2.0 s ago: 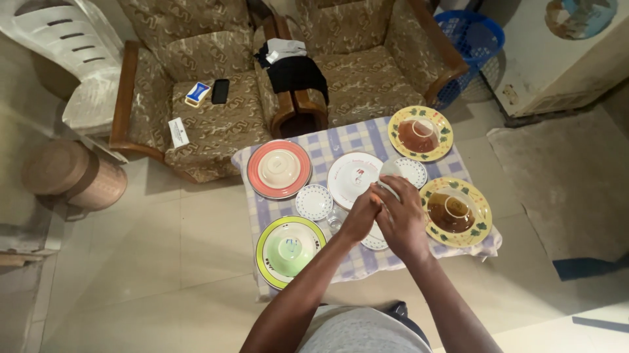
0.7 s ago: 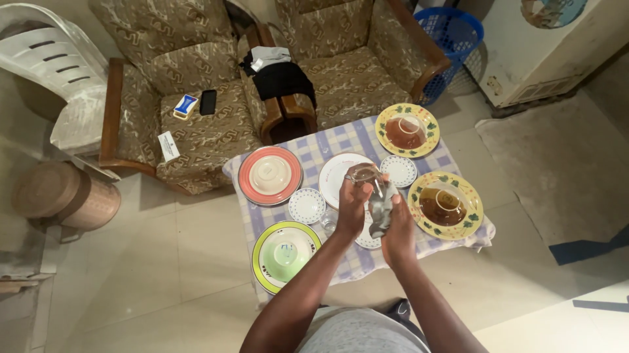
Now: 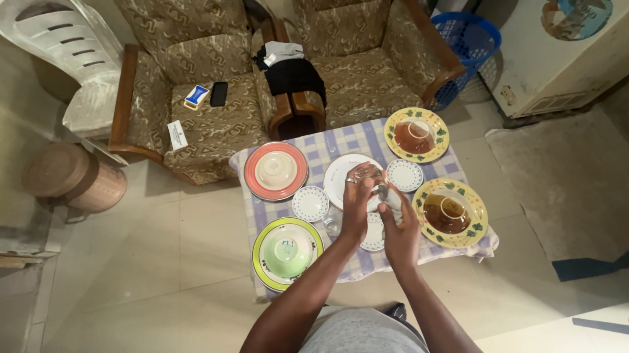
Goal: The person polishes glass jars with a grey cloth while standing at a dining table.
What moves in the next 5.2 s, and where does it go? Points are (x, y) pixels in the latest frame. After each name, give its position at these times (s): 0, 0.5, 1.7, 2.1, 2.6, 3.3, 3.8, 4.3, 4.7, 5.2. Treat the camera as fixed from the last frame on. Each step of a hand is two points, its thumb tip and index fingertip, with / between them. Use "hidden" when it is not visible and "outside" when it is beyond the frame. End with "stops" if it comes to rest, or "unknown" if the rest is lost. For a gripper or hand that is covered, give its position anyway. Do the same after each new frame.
clear drinking glass: (374, 188) (371, 186) (371, 186) (369, 184) (369, 185) (370, 187) (364, 179) (365, 181) (361, 181) (365, 186)
grey cloth: (387, 201) (383, 203) (374, 197) (371, 199) (382, 203) (380, 201) (369, 201) (379, 200) (386, 203) (380, 207)
left hand: (368, 179)/(368, 165) (374, 184)/(376, 173) (360, 176)/(371, 173) (362, 175)/(370, 171) (345, 171)/(368, 159) (367, 180)/(370, 170) (353, 170)/(361, 160) (344, 170)/(365, 160) (362, 174)/(362, 165) (336, 169)/(364, 167)
right hand: (379, 204)/(389, 186) (380, 212)/(396, 186) (373, 206)/(390, 172) (367, 208)/(384, 175) (374, 203)/(381, 180) (371, 210)/(390, 177) (360, 211)/(378, 174) (369, 203)/(380, 182) (377, 201)/(383, 185) (373, 208)/(376, 199)

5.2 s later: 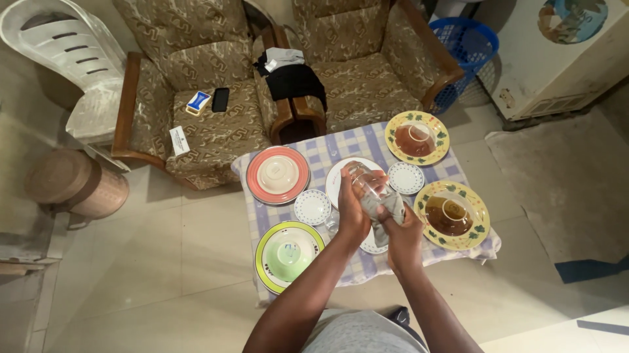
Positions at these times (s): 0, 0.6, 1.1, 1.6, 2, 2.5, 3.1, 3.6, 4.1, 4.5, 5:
clear drinking glass: (370, 187) (366, 188) (365, 187) (363, 189) (367, 190) (369, 190) (368, 189) (367, 191) (379, 198) (372, 200) (385, 195)
grey cloth: (385, 208) (386, 201) (373, 193) (368, 195) (368, 189) (367, 196) (367, 189) (370, 200) (372, 194) (371, 210) (378, 191)
left hand: (341, 170)/(368, 169) (352, 174)/(352, 172) (348, 171)/(351, 170) (345, 173)/(353, 171) (353, 172)/(360, 174) (358, 179)/(365, 175) (358, 173)/(365, 167) (346, 186)/(368, 167) (360, 168)/(375, 171) (366, 181)/(372, 175) (362, 177)/(368, 167)
right hand: (378, 209)/(381, 200) (385, 210)/(398, 195) (386, 208)/(381, 198) (373, 227)/(373, 193) (383, 223)/(364, 200) (375, 228)/(367, 196) (368, 230)/(365, 203) (377, 228)/(371, 195) (382, 228)/(369, 198) (367, 233)/(370, 198) (385, 226)/(372, 198)

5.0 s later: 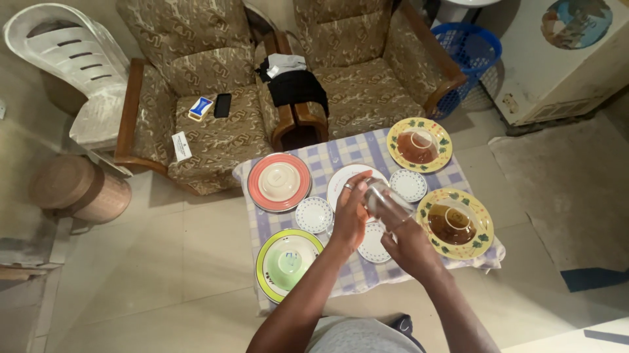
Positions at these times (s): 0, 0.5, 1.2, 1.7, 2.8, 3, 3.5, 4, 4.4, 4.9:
clear drinking glass: (386, 203) (373, 208) (381, 211) (373, 212) (376, 210) (376, 210) (370, 204) (367, 202) stops
grey cloth: (379, 199) (375, 215) (377, 208) (375, 219) (380, 221) (381, 219) (383, 216) (394, 211) (399, 220) (375, 214)
left hand: (363, 185)/(369, 174) (368, 187)/(369, 185) (373, 177)/(375, 183) (363, 196)/(367, 195) (374, 189)/(375, 188) (371, 194)/(371, 191) (361, 181)/(360, 180) (350, 179)/(348, 179) (345, 173)/(343, 175) (368, 179)/(364, 180)
right hand: (387, 234)/(373, 206) (367, 241)/(370, 206) (379, 240)/(367, 206) (375, 249)/(372, 208) (371, 250)/(374, 205) (379, 253)/(379, 203) (377, 233)/(387, 213) (403, 225)/(410, 220) (410, 233)/(417, 220) (378, 221)/(385, 211)

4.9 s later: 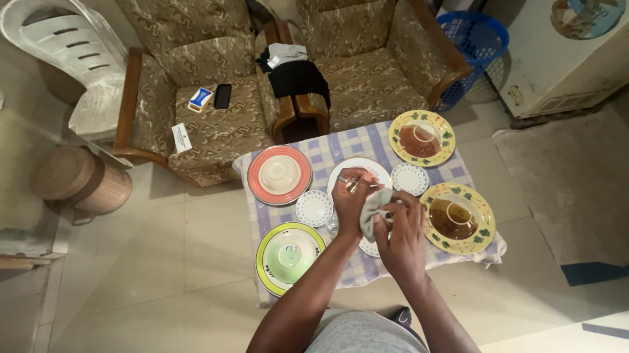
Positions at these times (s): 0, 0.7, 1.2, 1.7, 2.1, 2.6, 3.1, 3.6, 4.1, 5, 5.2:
clear drinking glass: (370, 195) (370, 196) (377, 188) (379, 190) (377, 188) (374, 189) (378, 187) (376, 189) (388, 204) (395, 196) (382, 186)
grey cloth: (375, 211) (386, 198) (388, 205) (397, 201) (386, 208) (399, 194) (387, 208) (392, 198) (399, 195) (409, 197) (413, 198)
left hand: (369, 175)/(364, 176) (362, 176)/(365, 170) (377, 177)/(377, 175) (368, 176)/(377, 165) (370, 176)/(375, 171) (356, 177)/(377, 168) (366, 174)/(371, 168) (356, 181)/(375, 177) (404, 217)/(390, 168) (403, 232)/(406, 168) (387, 172)/(372, 147)
right hand: (379, 219)/(386, 208) (379, 210)/(383, 190) (380, 208)/(397, 186) (388, 212)/(398, 189) (377, 219)/(396, 186) (402, 198)/(398, 187) (380, 218)/(397, 187) (384, 206)/(400, 182) (400, 191)/(400, 173) (394, 202)/(401, 187) (397, 199)/(407, 183)

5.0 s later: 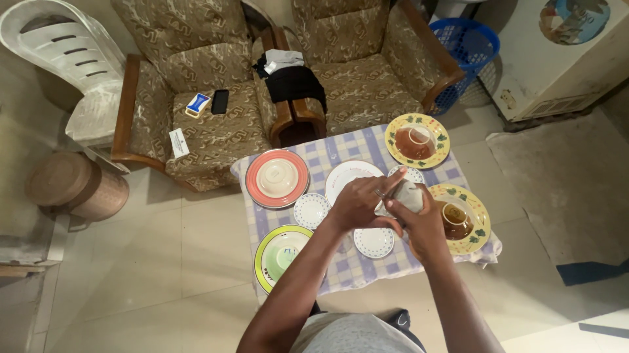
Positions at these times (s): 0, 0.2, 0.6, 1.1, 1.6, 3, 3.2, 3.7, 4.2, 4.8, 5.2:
clear drinking glass: (392, 197) (379, 187) (379, 194) (375, 193) (376, 204) (377, 193) (375, 190) (379, 191) (376, 198) (374, 207) (380, 211)
grey cloth: (406, 198) (410, 199) (387, 217) (383, 205) (388, 200) (380, 206) (375, 204) (386, 210) (383, 205) (378, 203) (389, 199)
left hand: (400, 233)/(402, 169) (383, 174)/(369, 149) (371, 173)/(360, 168) (370, 176)/(357, 169) (381, 192)/(368, 173) (367, 177)/(362, 171) (362, 171)/(359, 168) (364, 171)/(373, 173) (365, 180)/(365, 170) (365, 185)/(378, 182) (370, 188)/(379, 180)
right hand: (391, 203)/(397, 188) (394, 200)/(404, 184) (380, 221)/(386, 200) (379, 204)/(393, 178) (400, 182)/(391, 166) (393, 196)/(392, 175) (380, 207)/(387, 183) (401, 217)/(408, 185) (381, 200)/(391, 173) (382, 203)/(397, 175) (402, 194)/(399, 172)

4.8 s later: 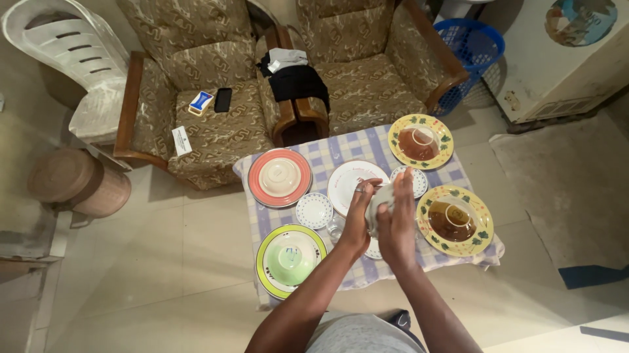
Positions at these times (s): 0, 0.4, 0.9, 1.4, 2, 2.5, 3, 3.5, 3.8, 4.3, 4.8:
clear drinking glass: (375, 208) (382, 211) (378, 194) (376, 193) (373, 204) (375, 199) (377, 218) (371, 194) (371, 196) (372, 197) (372, 192)
grey cloth: (380, 204) (391, 200) (383, 214) (378, 211) (386, 207) (378, 214) (393, 195) (377, 215) (389, 211) stops
left hand: (367, 186)/(380, 182) (372, 188)/(382, 181) (347, 180)/(372, 170) (362, 188)/(361, 173) (343, 185)/(364, 173) (348, 186)/(365, 177) (365, 192)/(381, 185) (339, 178)/(360, 170) (338, 179)/(368, 169) (340, 179)/(367, 173) (340, 178)/(372, 176)
right hand: (384, 204)/(399, 175) (404, 195)/(401, 173) (388, 212)/(390, 194) (374, 225)/(393, 189) (389, 208)/(389, 195) (369, 224)/(391, 194) (399, 198)/(399, 175) (368, 224)/(391, 196) (399, 221)/(385, 204) (379, 220)/(399, 193) (379, 221)/(395, 194)

